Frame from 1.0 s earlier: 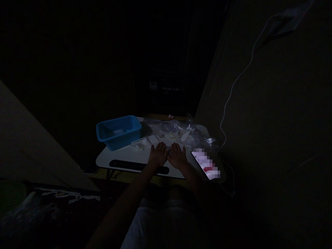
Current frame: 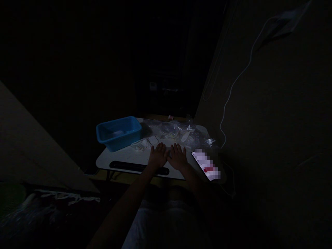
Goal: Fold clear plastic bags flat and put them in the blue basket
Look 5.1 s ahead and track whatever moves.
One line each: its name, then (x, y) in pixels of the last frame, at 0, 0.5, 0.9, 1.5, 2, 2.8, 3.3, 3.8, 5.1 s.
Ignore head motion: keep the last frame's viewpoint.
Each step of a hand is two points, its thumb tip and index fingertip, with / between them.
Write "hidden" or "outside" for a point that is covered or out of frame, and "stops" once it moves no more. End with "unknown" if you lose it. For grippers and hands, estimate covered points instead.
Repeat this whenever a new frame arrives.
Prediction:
right hand: (167, 155)/(171, 146) (169, 155)/(171, 146) (169, 154)/(171, 145) (167, 155)/(172, 145) (167, 155)/(172, 146) (168, 155)/(172, 145) (169, 153)/(173, 145) (168, 143)/(170, 142) (171, 147)/(170, 147)

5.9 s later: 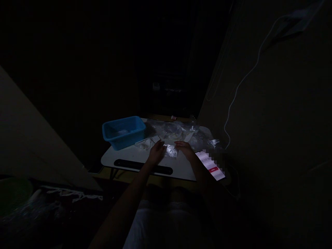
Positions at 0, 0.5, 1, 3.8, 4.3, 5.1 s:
folded clear plastic bag: (170, 150) (170, 149) (170, 149) (120, 134) (122, 132) (122, 132)
right hand: (174, 146)/(173, 143) (174, 148)/(174, 149) (175, 148)/(176, 151) (128, 136)/(124, 138) (134, 124)/(131, 124) (177, 146)/(173, 142)

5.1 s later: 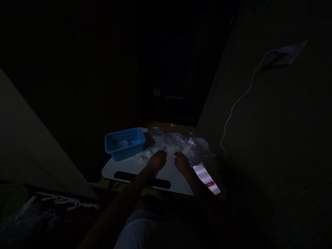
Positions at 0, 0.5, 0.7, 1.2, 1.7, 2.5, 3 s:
clear plastic bag: hidden hidden hidden (188, 153) (183, 153) (169, 162) (170, 165)
left hand: (164, 158)/(167, 154) (165, 160)/(167, 156) (165, 159)/(166, 156) (165, 159)/(166, 157) (165, 159)/(166, 157) (162, 176)/(163, 176) (167, 177)/(169, 171)
right hand: (176, 158)/(173, 154) (178, 161)/(178, 158) (178, 161)/(178, 158) (179, 158)/(178, 152) (186, 141)/(182, 139) (177, 172)/(173, 171) unknown

